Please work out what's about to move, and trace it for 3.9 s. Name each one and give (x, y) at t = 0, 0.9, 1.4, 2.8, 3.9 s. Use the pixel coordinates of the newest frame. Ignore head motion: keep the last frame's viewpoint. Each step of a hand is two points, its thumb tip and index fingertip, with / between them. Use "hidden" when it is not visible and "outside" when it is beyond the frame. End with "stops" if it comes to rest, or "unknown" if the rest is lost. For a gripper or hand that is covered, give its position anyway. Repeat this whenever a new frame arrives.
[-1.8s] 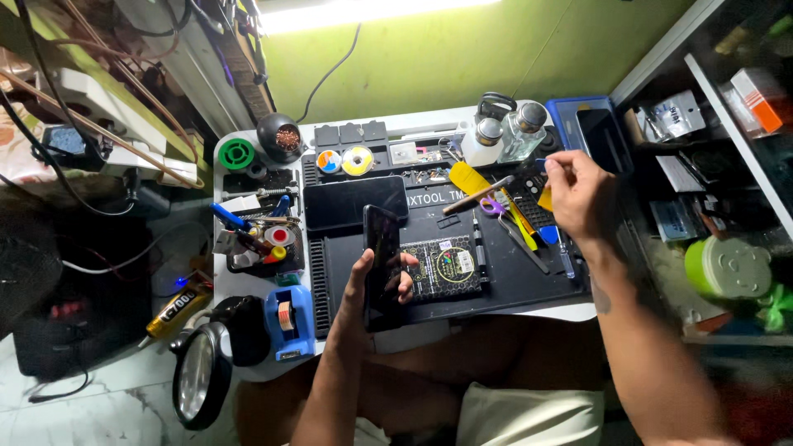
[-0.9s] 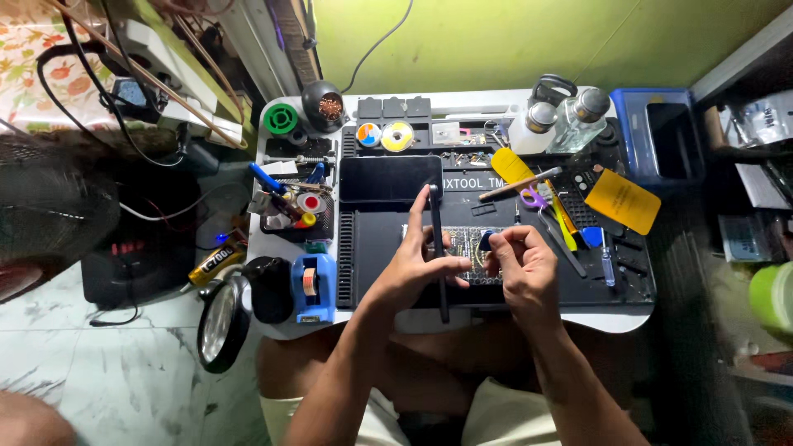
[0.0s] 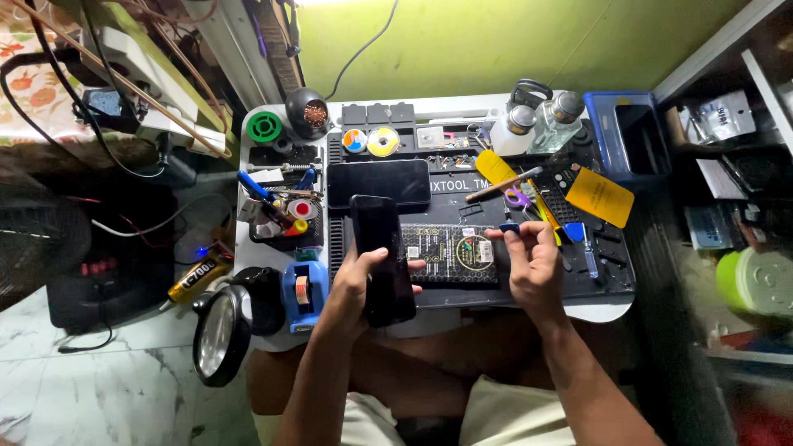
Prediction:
black smartphone: (382, 258) (402, 282) (399, 283) (436, 239) (416, 231)
small blue pry pick: (509, 229) hidden hidden (493, 262) (470, 254)
left hand: (387, 252)/(385, 230) (405, 273)/(404, 253) (404, 273)/(408, 250) (426, 231)/(423, 213) (443, 241)/(415, 217)
right hand: (513, 232)/(517, 237) (469, 217)/(457, 206) (485, 208)/(480, 201) (469, 275)/(491, 260) (472, 258)/(473, 262)

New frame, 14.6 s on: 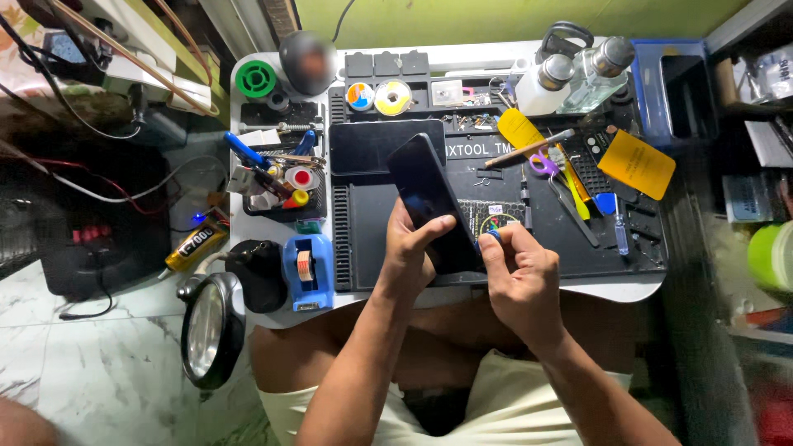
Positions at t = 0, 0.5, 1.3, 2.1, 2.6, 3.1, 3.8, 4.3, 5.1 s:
left hand: (459, 217)/(431, 188) (462, 216)/(432, 189) (445, 211)/(431, 187) (452, 213)/(433, 191) (455, 213)/(435, 188) (456, 212)/(434, 188) (458, 217)/(435, 189) stops

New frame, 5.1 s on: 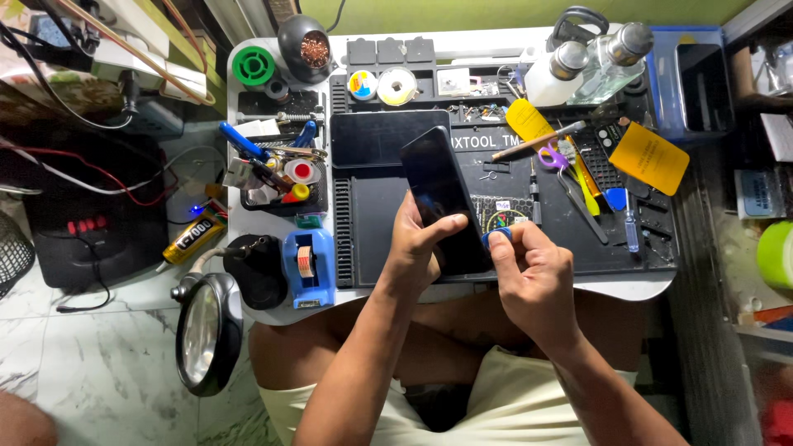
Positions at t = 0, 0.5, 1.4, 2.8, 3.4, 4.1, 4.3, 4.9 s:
left hand: (469, 215)/(441, 182) (470, 215)/(443, 185) (463, 223)/(446, 181) (465, 212)/(443, 163) stops
right hand: (501, 236)/(496, 257) (504, 237)/(497, 257) (490, 235)/(485, 253) stops

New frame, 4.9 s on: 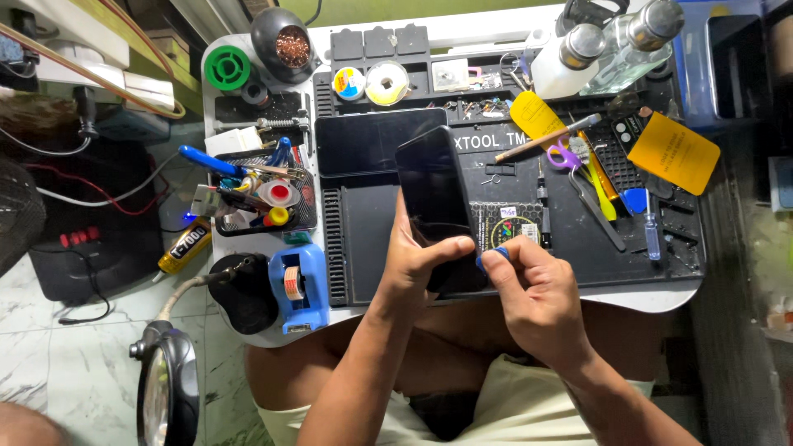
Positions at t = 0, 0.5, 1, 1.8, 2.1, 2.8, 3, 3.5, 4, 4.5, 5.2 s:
small blue pry pick: (496, 254) (513, 245) (503, 249) (493, 251) (493, 250) (496, 254) (496, 253) (495, 255) (494, 255) (496, 254) (501, 253)
right hand: (487, 257)/(497, 283) (497, 254)/(509, 245) (495, 259)/(494, 259) (494, 250)/(487, 273) (495, 249)/(488, 275) (498, 255)/(496, 278) (497, 255)/(495, 276) (496, 257)/(494, 278) (495, 257)/(495, 278) stops

